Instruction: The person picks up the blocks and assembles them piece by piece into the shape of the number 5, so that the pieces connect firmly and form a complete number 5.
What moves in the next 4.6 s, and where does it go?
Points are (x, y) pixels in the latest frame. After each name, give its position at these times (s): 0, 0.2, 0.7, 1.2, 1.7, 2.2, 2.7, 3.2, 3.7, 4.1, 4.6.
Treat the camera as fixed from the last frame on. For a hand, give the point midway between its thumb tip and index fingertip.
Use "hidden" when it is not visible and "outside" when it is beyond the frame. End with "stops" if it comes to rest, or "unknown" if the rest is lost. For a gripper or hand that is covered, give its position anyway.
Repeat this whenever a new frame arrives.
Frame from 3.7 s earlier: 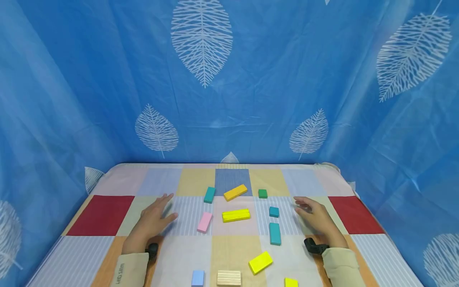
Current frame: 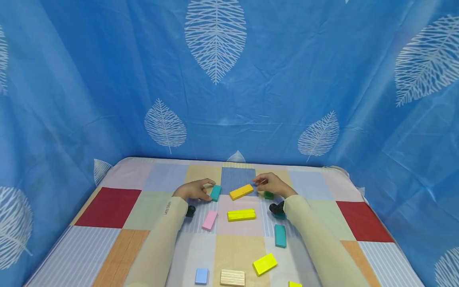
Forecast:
teal rectangular block: (216, 193) (216, 193) (216, 193) (216, 193) (215, 192) (216, 193) (216, 193) (217, 194) (222, 194) (225, 194) (226, 193)
left hand: (214, 194) (214, 194) (214, 193) (214, 193) (213, 193) (214, 194) (213, 194) (214, 194) (219, 195) (222, 195) (224, 194)

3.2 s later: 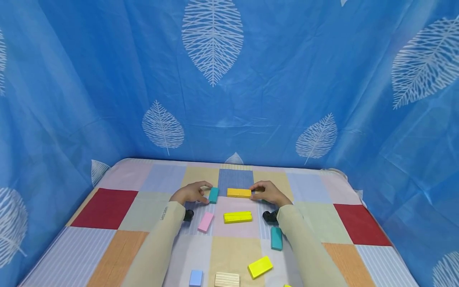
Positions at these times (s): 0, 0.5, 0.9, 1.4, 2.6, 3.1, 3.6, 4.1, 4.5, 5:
teal rectangular block: (214, 195) (219, 196) (222, 195) stops
small green square block: (266, 198) (266, 198) (266, 198) (266, 198) (266, 198) (266, 197) (265, 196) (261, 195) (258, 194) (256, 193)
left hand: (212, 196) (216, 197) (219, 196) stops
right hand: (251, 194) (251, 194) (251, 195) (251, 194) (267, 190) (273, 197) (271, 198) (268, 197) (263, 196) (262, 195)

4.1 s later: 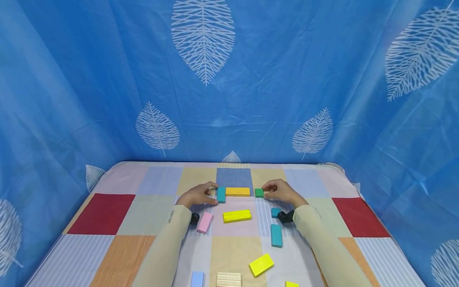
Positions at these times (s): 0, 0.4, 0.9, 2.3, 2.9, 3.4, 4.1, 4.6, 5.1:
left hand: (219, 195) (219, 196) (219, 196) (215, 191) (205, 203) (206, 211) (203, 224) stops
right hand: (266, 194) (261, 193) (260, 193) (264, 189) (265, 193) (259, 200) (251, 212) (251, 216) (251, 216)

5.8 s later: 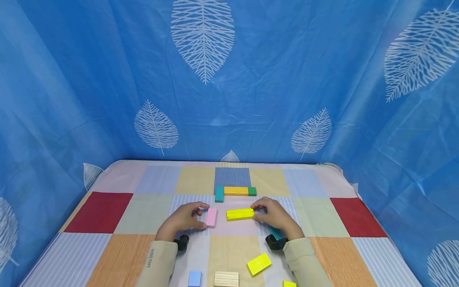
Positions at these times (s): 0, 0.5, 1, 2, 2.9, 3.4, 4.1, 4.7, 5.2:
pink rectangular block: (212, 218) (214, 215) (217, 212) (219, 208) stops
left hand: (208, 219) (211, 217) (213, 214) (215, 211) (214, 212) (215, 213) (213, 211) (205, 226) (198, 253)
right hand: (254, 213) (255, 214) (254, 214) (255, 214) (251, 212) (250, 211) (255, 207) (275, 206) (282, 214)

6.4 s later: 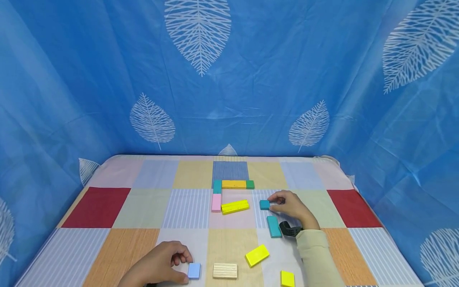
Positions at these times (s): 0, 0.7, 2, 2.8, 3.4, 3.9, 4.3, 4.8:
small teal square block: (265, 205) (257, 206) stops
light blue square block: (194, 270) (194, 270) (203, 251) stops
left hand: (189, 276) (190, 274) (200, 256) stops
right hand: (271, 206) (263, 207) (261, 207) (259, 208) (260, 206) (266, 192) (270, 204) (278, 221)

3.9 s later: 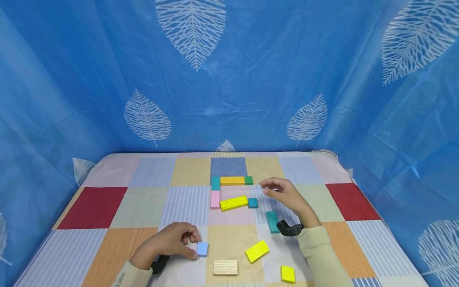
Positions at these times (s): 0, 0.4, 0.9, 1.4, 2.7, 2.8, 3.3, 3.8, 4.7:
teal rectangular block: (273, 222) (273, 222) (273, 222) (273, 221) (258, 217) stops
right hand: (264, 188) (269, 200) (277, 217) (279, 224) (264, 220) stops

